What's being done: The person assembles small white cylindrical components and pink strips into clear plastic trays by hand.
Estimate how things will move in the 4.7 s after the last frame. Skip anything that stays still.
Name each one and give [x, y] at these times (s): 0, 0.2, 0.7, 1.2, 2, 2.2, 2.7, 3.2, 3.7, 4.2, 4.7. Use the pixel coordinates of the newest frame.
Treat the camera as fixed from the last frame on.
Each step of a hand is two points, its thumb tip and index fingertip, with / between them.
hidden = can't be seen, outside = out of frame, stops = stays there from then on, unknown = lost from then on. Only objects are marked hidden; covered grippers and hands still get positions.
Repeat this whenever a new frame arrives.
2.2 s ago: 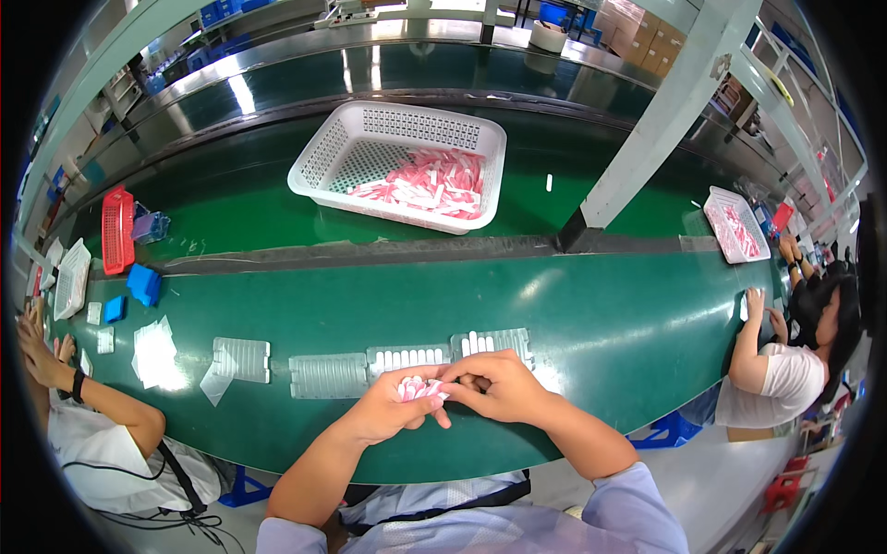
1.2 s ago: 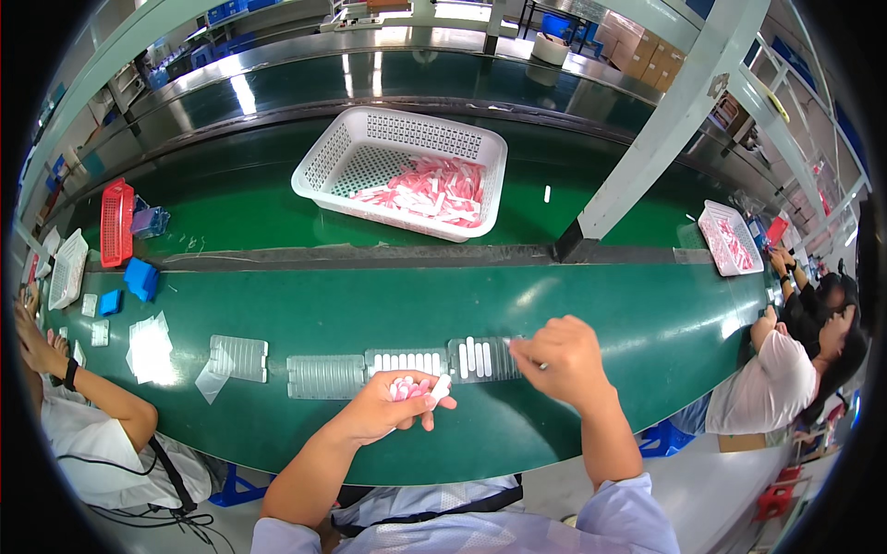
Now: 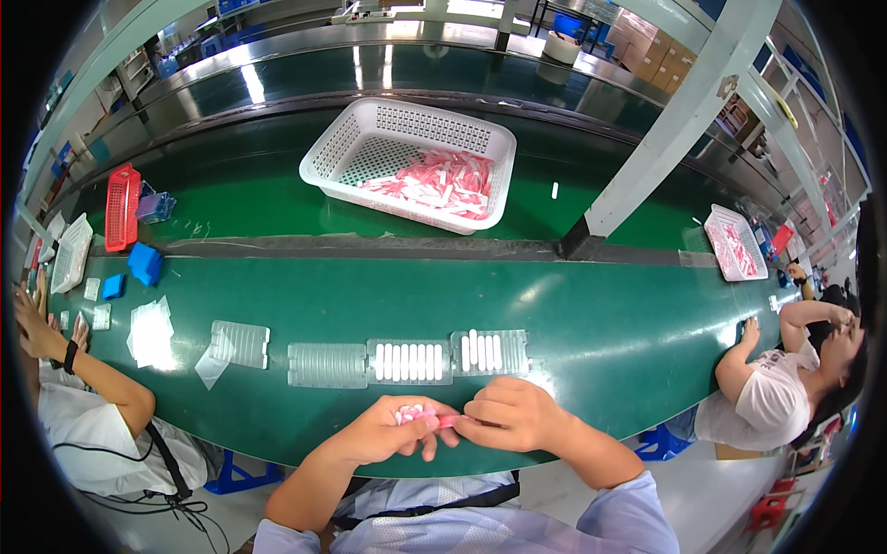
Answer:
bunch of pink and white strips: [414, 414] [413, 412] [426, 422] [415, 415] [408, 424] [408, 425] [419, 428] [424, 424] [444, 411] [462, 398] [342, 393]
pink and white strip: [448, 420] [454, 411] [449, 419] [504, 352] [505, 351] [505, 351] [505, 351] [505, 351] hidden hidden hidden
pink and white strip: hidden hidden hidden [436, 413] [517, 350] [515, 344] stops
pink and white strip: hidden hidden hidden hidden hidden hidden [445, 423] [535, 361] [519, 349] stops
left hand: [437, 418]/[452, 407] [439, 418]/[450, 418] [448, 421]/[458, 424] [432, 411]/[444, 408] [428, 424]/[439, 419] [429, 425]/[441, 418] [439, 429]/[453, 421] [452, 427]/[454, 417] [473, 391]/[471, 367] [475, 403]/[477, 379] [371, 391]/[367, 370]
right hand: [472, 424]/[464, 419] [470, 419]/[457, 404] [459, 419]/[453, 415] [504, 380]/[508, 368] [524, 373]/[525, 366] [521, 379]/[521, 366] [488, 408]/[484, 397] [550, 357]/[546, 355] [522, 349]/[520, 322] [521, 344]/[529, 311] [520, 377]/[518, 353]

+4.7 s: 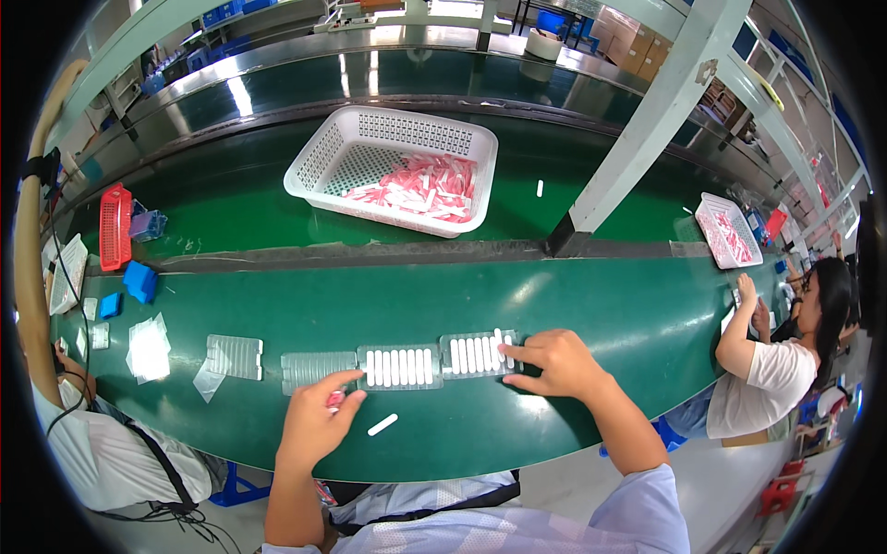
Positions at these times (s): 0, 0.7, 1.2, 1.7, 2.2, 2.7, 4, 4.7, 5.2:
bunch of pink and white strips: [335, 400] [373, 379] [367, 358] [357, 348] [296, 385] [298, 413] [247, 392] [358, 407] [294, 416]
clear plastic tray: [480, 355] [480, 357] [481, 363] [482, 363] [478, 366] [437, 364] [391, 327] stops
clear plastic tray: [399, 367] [400, 367] [400, 368] [401, 367] [400, 368] [366, 358] [310, 321] stops
clear plastic tray: [319, 371] [319, 371] [319, 371] [319, 371] [322, 382] [319, 405] [335, 409] [467, 384] [466, 384]
clear plastic tray: [234, 356] [234, 356] [234, 356] [234, 356] [234, 356] [234, 356] [271, 375] [386, 391] [384, 388]
left hand: [364, 398]/[359, 377] [391, 396]/[386, 352] [395, 375]/[381, 342] [382, 357]/[372, 336] [327, 417]/[312, 361] [325, 435]/[310, 383] [266, 398]/[245, 357] [391, 420]/[364, 384] [301, 405]/[319, 383]
right hand: [512, 377]/[509, 354] [507, 379]/[501, 333] [508, 384]/[502, 336] [502, 385]/[498, 336] [478, 390]/[468, 352] [431, 389]/[423, 344] [364, 431]/[340, 386] [487, 408]/[479, 369] [407, 437]/[399, 430]

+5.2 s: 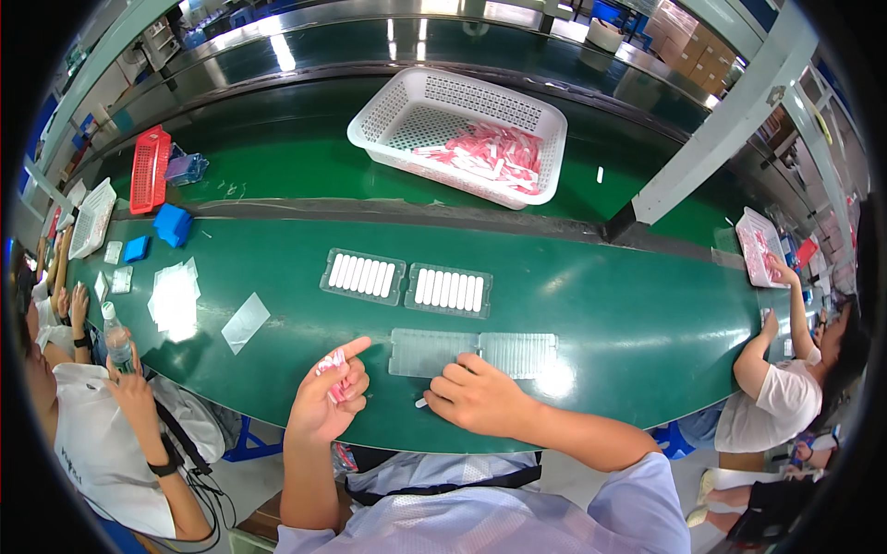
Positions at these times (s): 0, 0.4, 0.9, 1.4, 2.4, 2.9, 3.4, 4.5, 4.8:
bunch of pink and white strips: [334, 374] [357, 393] [361, 392] [361, 391] [369, 395] [360, 392] [392, 399] [383, 400] [396, 404]
pink and white strip: [424, 402] [432, 365] [423, 341] [404, 351] stops
left hand: [344, 363]/[365, 341] [371, 391]/[387, 367] [379, 389]/[393, 381] [377, 389]/[392, 381] [387, 399]/[399, 373] [381, 397]/[392, 368] [409, 407]/[426, 378] [400, 414]/[418, 380] [417, 413]/[434, 395]
right hand: [448, 405]/[440, 397] [443, 365]/[443, 368] [436, 352]/[438, 344] [419, 398]/[409, 358] [434, 375]/[419, 361] [438, 376]/[436, 363] [419, 399]/[411, 382] [428, 374]/[425, 352] [430, 382]/[427, 373]

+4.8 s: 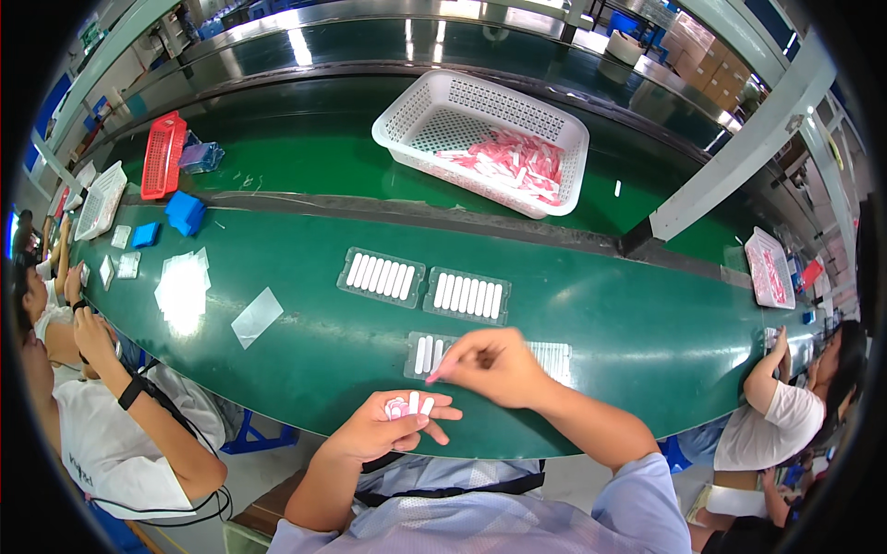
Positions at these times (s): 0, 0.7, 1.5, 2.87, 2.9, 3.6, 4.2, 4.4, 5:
bunch of pink and white strips: [407, 407] [393, 389] [415, 400] [392, 392] [393, 393] [428, 396] [411, 394] [410, 402] [357, 364]
pink and white strip: [435, 374] [454, 360] [454, 360] [454, 360] [454, 360] [454, 360] hidden hidden hidden
left hand: [428, 417]/[446, 400] [409, 399]/[428, 378] [441, 403]/[459, 386] [431, 396]/[433, 391] [432, 396]/[434, 391] [457, 397]/[448, 362] [439, 395]/[428, 355] [434, 404]/[429, 366] [361, 353]/[395, 355]
right hand: [444, 387]/[441, 378] [457, 394]/[457, 371] [462, 408]/[451, 397] [469, 396]/[471, 375] [468, 396]/[470, 377] [475, 401]/[475, 374] [475, 394]/[473, 355] [475, 398]/[474, 363] [438, 426]/[429, 402]

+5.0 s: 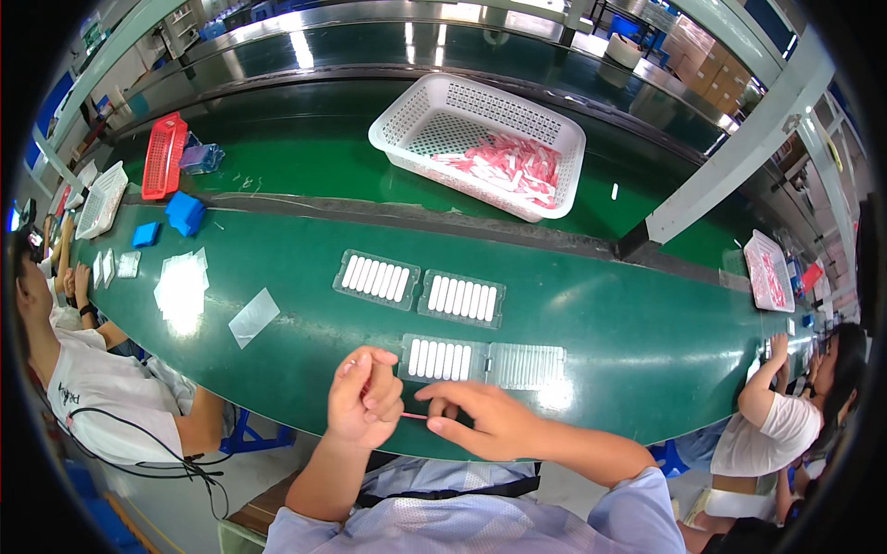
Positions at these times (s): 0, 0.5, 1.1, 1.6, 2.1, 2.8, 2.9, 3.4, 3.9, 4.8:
bunch of pink and white strips: [352, 364] [357, 364] [378, 377] [379, 383] [368, 375] [347, 365] [352, 366] [324, 353] [377, 374] [429, 401]
clear plastic tray: [462, 299] [462, 299] [462, 299] [462, 299] [452, 294] [327, 277] stops
clear plastic tray: [443, 360] [443, 360] [443, 360] [443, 360] [443, 360] [443, 360] [445, 361] [415, 282] [394, 283] [394, 283]
pink and white strip: [414, 415] [457, 391] [473, 364] [474, 365] [474, 365] hidden hidden hidden hidden hidden
left hand: [357, 354]/[390, 356] [382, 349]/[391, 353] [402, 361]/[405, 351] [404, 372]/[406, 359] [393, 361]/[395, 352] [371, 349]/[374, 347] [376, 347]/[378, 347] [351, 341]/[353, 328] [374, 348]/[400, 333] [452, 407]/[476, 398]
right hand: [432, 427]/[423, 404] [472, 384]/[463, 394] [472, 404]/[479, 376] [492, 379]/[499, 342] [474, 356]/[492, 303] [411, 344]/[415, 293] [451, 383]/[456, 325] [441, 315]/[442, 264] [415, 351]/[408, 305] [456, 427]/[457, 380]

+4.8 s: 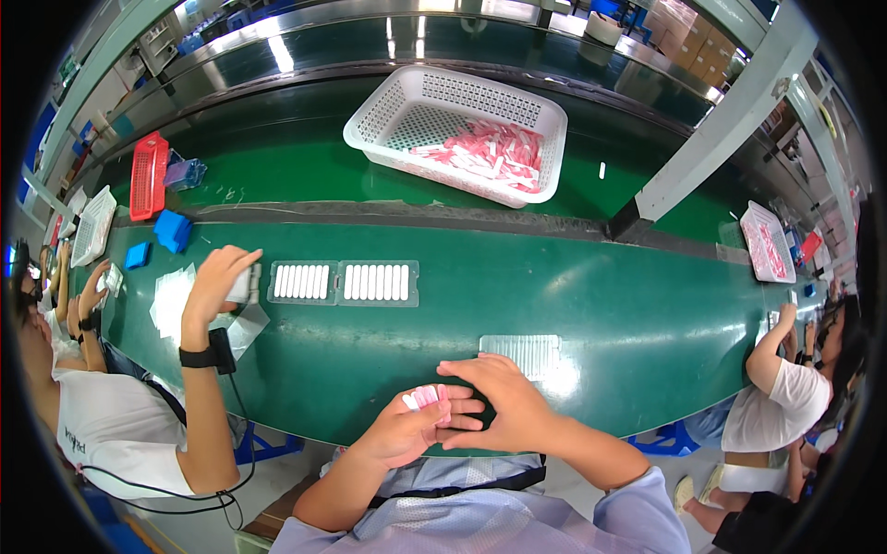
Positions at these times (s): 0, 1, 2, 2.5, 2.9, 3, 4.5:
bunch of pink and white strips: [423, 399] [431, 404] [433, 409] [438, 415] [440, 418] [440, 419] [453, 420]
left hand: [446, 404]/[470, 392] [450, 409]/[468, 389] [451, 413]/[473, 391] [458, 418]/[479, 404] [456, 419]/[482, 404] [455, 421]/[480, 404] [471, 423]/[496, 409]
right hand: [451, 425]/[448, 377] [499, 357]/[494, 323] [512, 390]/[511, 372] [543, 331]/[542, 338] [512, 355]/[505, 332] [511, 357]/[505, 333] [480, 417]/[477, 403]

